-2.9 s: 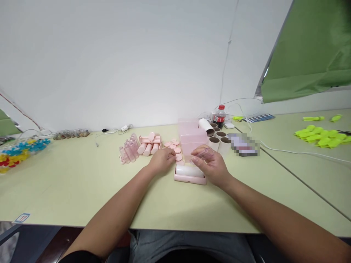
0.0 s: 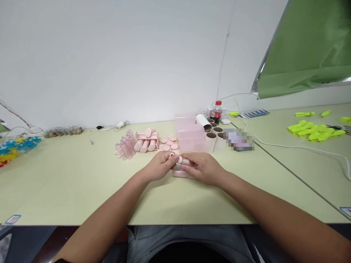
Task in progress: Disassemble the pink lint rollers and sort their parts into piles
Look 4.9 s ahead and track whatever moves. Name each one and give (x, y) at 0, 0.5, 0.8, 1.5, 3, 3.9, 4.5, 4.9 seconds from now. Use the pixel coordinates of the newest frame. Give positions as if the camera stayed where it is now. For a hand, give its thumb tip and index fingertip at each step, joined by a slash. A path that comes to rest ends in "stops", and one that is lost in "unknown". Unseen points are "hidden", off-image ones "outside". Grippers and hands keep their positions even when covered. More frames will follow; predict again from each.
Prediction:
pink roller head with white roll: (182, 172) (182, 172) (182, 172) (182, 172) (188, 170) (173, 145) (172, 147) (171, 148)
translucent pink handle: (188, 161) (189, 162) (189, 162) (189, 162) (201, 150) (187, 164) (189, 168) (190, 170)
small pink handle plug with loop: (176, 157) (176, 158) (177, 158) (178, 159) (184, 158) (201, 183) (202, 185) (205, 185)
left hand: (180, 156)/(172, 169) (181, 156)/(174, 169) (182, 157)/(174, 169) (183, 157)/(176, 171) (186, 183)/(188, 166) (175, 153)/(175, 144) (172, 150)/(173, 145) (172, 152)/(173, 148)
right hand: (181, 166)/(182, 166) (180, 167)/(180, 165) (180, 167)/(180, 165) (180, 167)/(180, 163) (195, 151)/(195, 151) (183, 160)/(178, 165) (183, 158)/(176, 159) (183, 156)/(174, 159)

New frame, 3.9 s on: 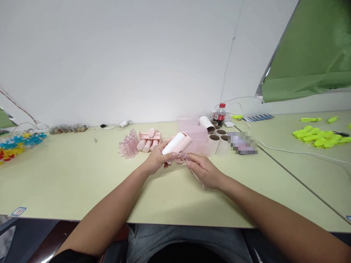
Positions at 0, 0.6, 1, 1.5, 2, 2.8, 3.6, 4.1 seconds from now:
pink roller head with white roll: (177, 145) (176, 147) (175, 148) (177, 150) (180, 152) (178, 160) (178, 150) (180, 149)
translucent pink handle: (190, 165) (191, 169) (192, 171) (193, 171) (195, 176) (189, 182) (191, 174) (191, 174)
small pink handle plug with loop: (203, 185) (204, 187) (207, 187) (207, 187) (210, 192) (198, 198) (202, 194) (201, 193)
translucent pink roller cover: (194, 136) (194, 136) (194, 136) (194, 136) (194, 136) (194, 136) (181, 124) (178, 137)
left hand: (178, 154)/(178, 145) (175, 150)/(176, 146) (175, 153)/(176, 149) (178, 155)/(179, 150) (182, 159)/(182, 154) (176, 134)/(175, 130) (169, 126)/(170, 119) (168, 142)/(171, 133)
right hand: (185, 161)/(181, 165) (186, 159)/(179, 160) (185, 157)/(177, 160) (186, 156)/(181, 164) (186, 156)/(184, 166) (188, 185)/(180, 181) (186, 175)/(180, 174) (187, 172)/(180, 172)

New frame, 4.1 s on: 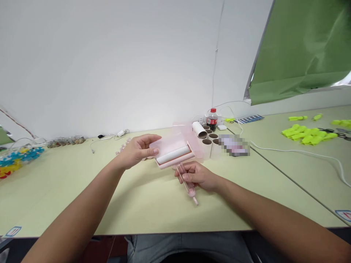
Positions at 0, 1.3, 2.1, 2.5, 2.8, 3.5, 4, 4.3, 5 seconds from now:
pink roller head with white roll: (174, 155) (168, 103) (142, 128) (136, 130) stops
translucent pink handle: (185, 179) (160, 90) (138, 119) (132, 122) stops
small pink handle plug with loop: (194, 198) (149, 72) (136, 110) (134, 111) (133, 112) (129, 114) stops
translucent pink roller cover: (169, 144) (170, 110) (143, 131) (136, 132) stops
left hand: (160, 150)/(164, 141) (159, 84)/(157, 80) (141, 119)/(137, 116) (131, 121)/(131, 119) (133, 121)/(131, 116) (148, 126)/(147, 122) (164, 161)/(172, 157) (177, 163)/(179, 165) (157, 140)/(156, 131)
right hand: (181, 177)/(176, 178) (184, 173)/(173, 180) (182, 190)/(170, 194) (179, 191)/(171, 194) (179, 191)/(172, 196) (177, 194)/(169, 193) (182, 177)/(176, 172) (183, 179)/(177, 178) (181, 171)/(178, 171)

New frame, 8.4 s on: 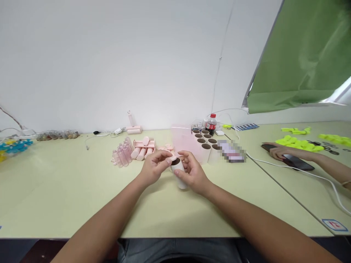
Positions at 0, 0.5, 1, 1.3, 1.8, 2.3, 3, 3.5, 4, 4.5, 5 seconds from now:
white lint paper roll: (179, 172) (178, 173) (178, 172) (174, 167) (167, 165) (173, 169) (185, 152) (184, 153) (188, 149) (180, 150) (162, 153)
round pink end cap: (172, 159) (174, 161) (176, 156) (171, 152) (166, 150) (175, 155) (197, 142) (196, 145) (195, 148) (194, 151) (173, 164)
round pink end cap: hidden hidden hidden hidden hidden hidden hidden hidden (172, 154) (166, 149) (151, 144)
left hand: (171, 160)/(172, 158) (174, 164)/(176, 160) (175, 165)/(179, 156) (173, 162)/(172, 154) (167, 156)/(166, 151) (177, 167)/(169, 155) (168, 164)/(169, 165) (172, 163)/(169, 160) (174, 157)/(170, 150) (167, 153)/(164, 147) (162, 150)/(153, 141)
right hand: (174, 171)/(177, 154) (174, 172)/(176, 153) (178, 165)/(184, 159) (178, 162)/(180, 163) (174, 167)/(174, 167) (172, 174)/(174, 152) (187, 154)/(193, 142) (186, 155)/(192, 143) (190, 148)/(197, 144) (190, 148)/(192, 151) (174, 165)/(173, 169)

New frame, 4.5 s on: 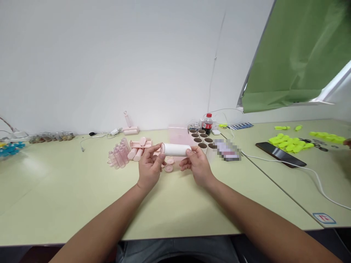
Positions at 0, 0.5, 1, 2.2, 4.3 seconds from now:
white lint paper roll: (177, 150) (159, 153) (162, 154) (166, 158) (165, 162)
round pink end cap: (190, 150) (170, 164) hidden hidden hidden
round pink end cap: (163, 149) (147, 144) hidden hidden hidden
white cable: (269, 160) (269, 160) (269, 160) (229, 122) (306, 62)
left hand: (164, 153)/(161, 147) (159, 150)/(150, 141) (164, 153)/(156, 143) (168, 155)/(161, 146) (167, 158)/(159, 149)
right hand: (186, 148)/(188, 151) (171, 165)/(170, 169) (172, 174)/(167, 173) (220, 109)/(221, 113) (270, 45)/(272, 42)

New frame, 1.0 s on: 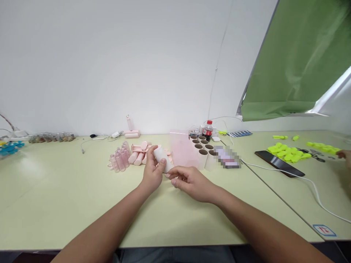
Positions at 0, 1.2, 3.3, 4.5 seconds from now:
white lint paper roll: (163, 159) (167, 163) (166, 167) (170, 167)
white cable: (269, 169) (229, 129) (300, 78) (273, 187)
left hand: (166, 158)/(158, 148) (170, 161)/(162, 151) (168, 163)/(160, 154) (173, 165)/(167, 152)
right hand: (173, 180)/(168, 178) (220, 117)/(221, 120) (267, 61)/(269, 58) (181, 183)/(172, 159)

